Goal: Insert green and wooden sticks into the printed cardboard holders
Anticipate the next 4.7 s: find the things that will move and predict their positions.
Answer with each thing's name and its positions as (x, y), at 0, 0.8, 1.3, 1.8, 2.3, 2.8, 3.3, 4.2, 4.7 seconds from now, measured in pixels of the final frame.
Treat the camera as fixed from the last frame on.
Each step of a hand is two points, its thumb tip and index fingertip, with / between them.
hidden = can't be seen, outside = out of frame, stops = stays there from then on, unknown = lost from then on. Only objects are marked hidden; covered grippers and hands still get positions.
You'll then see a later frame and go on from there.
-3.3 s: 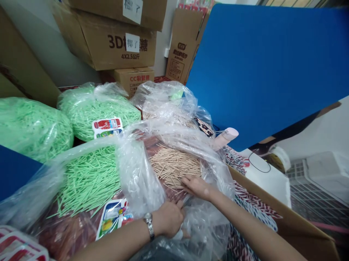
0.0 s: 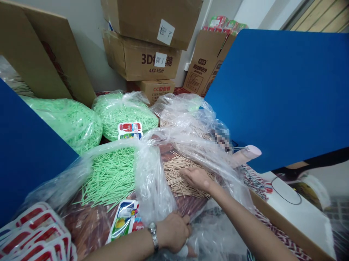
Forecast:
printed twin-bottle pouch: (126, 220) (126, 220) (126, 220) (126, 220) (126, 220) (126, 220) (129, 228) hidden hidden
stack of empty printed pouches: (126, 221) (126, 221) (126, 221) (126, 221) (126, 221) (126, 221) (129, 230) hidden hidden
left hand: (195, 258)/(187, 233) (192, 255)/(187, 234) (194, 256)/(187, 233) (195, 257)/(188, 234) (194, 256)/(186, 236) (194, 259)/(184, 236) (121, 250)/(119, 256) unknown
right hand: (185, 176)/(182, 174) (178, 183)/(177, 181) (184, 178)/(185, 174) (193, 184)/(188, 181) (181, 188)/(174, 177) (175, 184)/(172, 171) (125, 217)/(123, 215) (176, 168)/(179, 159) (176, 168)/(179, 159)

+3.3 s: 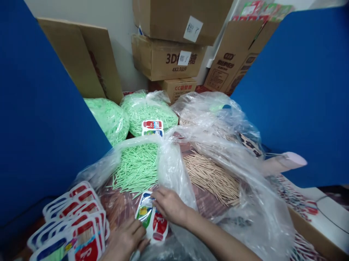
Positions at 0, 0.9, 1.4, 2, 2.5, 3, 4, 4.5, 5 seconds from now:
printed twin-bottle pouch: (152, 216) hidden hidden hidden (158, 218) (154, 215) (178, 206) (174, 206) (176, 209)
stack of empty printed pouches: (152, 217) hidden hidden hidden (158, 220) (154, 217) (178, 207) (175, 208) hidden
right hand: (151, 205)/(149, 203) (197, 168)/(200, 159) (197, 167)/(200, 159) (188, 170)/(193, 157) (190, 176)/(188, 165) (155, 202)/(157, 194) (182, 188)/(181, 188) (183, 187)/(184, 190) (182, 184)/(181, 193)

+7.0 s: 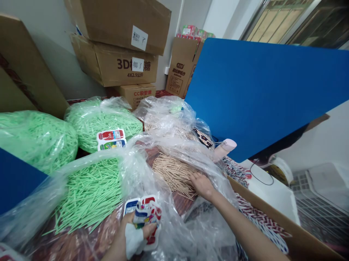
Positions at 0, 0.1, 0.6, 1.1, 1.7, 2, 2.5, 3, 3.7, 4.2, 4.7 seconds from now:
printed twin-bottle pouch: (148, 215) (148, 214) (148, 214) (147, 214) (165, 196) (151, 205) (145, 200) (138, 201) (108, 234) (90, 252) outside
bunch of tan wooden sticks: hidden hidden hidden (187, 170) (180, 169) (185, 172) (170, 169) (147, 185) hidden hidden hidden
left hand: (156, 223)/(155, 220) (157, 224)/(155, 220) (158, 222)/(155, 219) (156, 217)/(156, 214) (175, 199)/(174, 187) (160, 204)/(157, 199) (151, 205)/(146, 210) (139, 204)/(137, 209) (110, 230)/(113, 228) outside outside
right hand: (191, 181)/(192, 182) (192, 180)/(192, 179) (191, 171)/(187, 169) (185, 164)/(180, 163) (179, 171)/(175, 171) (183, 170)/(181, 171) (169, 170)/(161, 172) (149, 188)/(145, 177) (121, 215)/(110, 203) (92, 242)/(80, 246) (94, 218)/(93, 207)

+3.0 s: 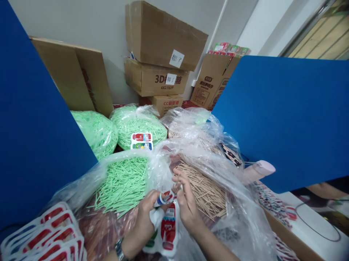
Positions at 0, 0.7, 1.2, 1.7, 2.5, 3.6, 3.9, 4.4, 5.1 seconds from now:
printed twin-bottle pouch: (165, 199) (141, 220) (127, 229) (140, 249) (139, 231) (119, 195) (118, 195) (119, 188) (118, 184)
bunch of green sticks: hidden hidden hidden hidden hidden (128, 159) (123, 170) (123, 173) hidden
left hand: (166, 203)/(165, 207) (141, 217)/(143, 217) (126, 245)/(120, 256) (129, 254)/outside (134, 246)/(126, 254) (117, 208)/(109, 221) (117, 206)/(112, 215) (118, 201)/(115, 205) (115, 199)/(115, 200)
right hand: (179, 189)/(174, 179) (153, 206)/(144, 194) (133, 220)/(123, 220) (123, 205)/(123, 195) (129, 177)/(125, 178) (123, 158)/(121, 156) (117, 169)/(115, 167) (119, 175)/(115, 169) (116, 169)/(111, 157)

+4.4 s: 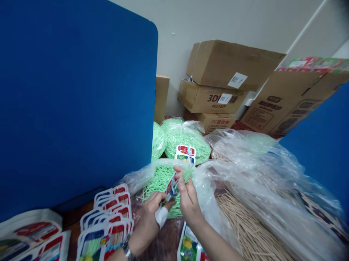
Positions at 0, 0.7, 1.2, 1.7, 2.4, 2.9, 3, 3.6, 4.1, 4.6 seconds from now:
printed twin-bottle pouch: (172, 190) (172, 186) (170, 192) (170, 193) outside (105, 260) outside (110, 258) hidden hidden
stack of filled printed pouches: (106, 225) (106, 225) (106, 225) (106, 225) (106, 225) (106, 225) (106, 225) (103, 239) (100, 242) (104, 240)
left hand: (170, 202)/(168, 204) (169, 199)/(169, 199) (166, 195)/(167, 200) (169, 197)/(165, 185) outside/(136, 247) outside/(80, 249) outside/(83, 248) outside/(87, 249) outside/(92, 255) outside/(92, 245)
right hand: (182, 179)/(175, 172) (182, 173)/(175, 160) (186, 176)/(180, 175) (184, 186)/(182, 189) (150, 244)/(151, 244) (120, 239)/(127, 218) (120, 238)/(127, 218) (119, 239)/(124, 209) (118, 250)/(114, 234) (120, 232)/(117, 214)

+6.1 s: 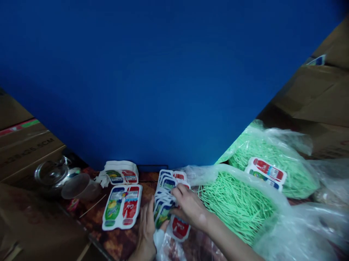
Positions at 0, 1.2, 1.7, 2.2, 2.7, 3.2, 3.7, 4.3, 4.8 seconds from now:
stack of filled printed pouches: (172, 203) (178, 205) (182, 240) (194, 260) outside (211, 255) outside outside outside
left hand: (162, 215)/(152, 196) (172, 216)/(157, 181) (168, 249)/(162, 201) outside/(171, 212) outside/(185, 218) outside/(188, 210) outside/(200, 227) outside/(195, 225) outside/(196, 229)
right hand: (172, 209)/(171, 195) (181, 208)/(196, 183) (186, 252)/(188, 217) outside/(205, 243) outside/(222, 255) outside/(223, 248) outside/(227, 246) outside/(242, 260) outside

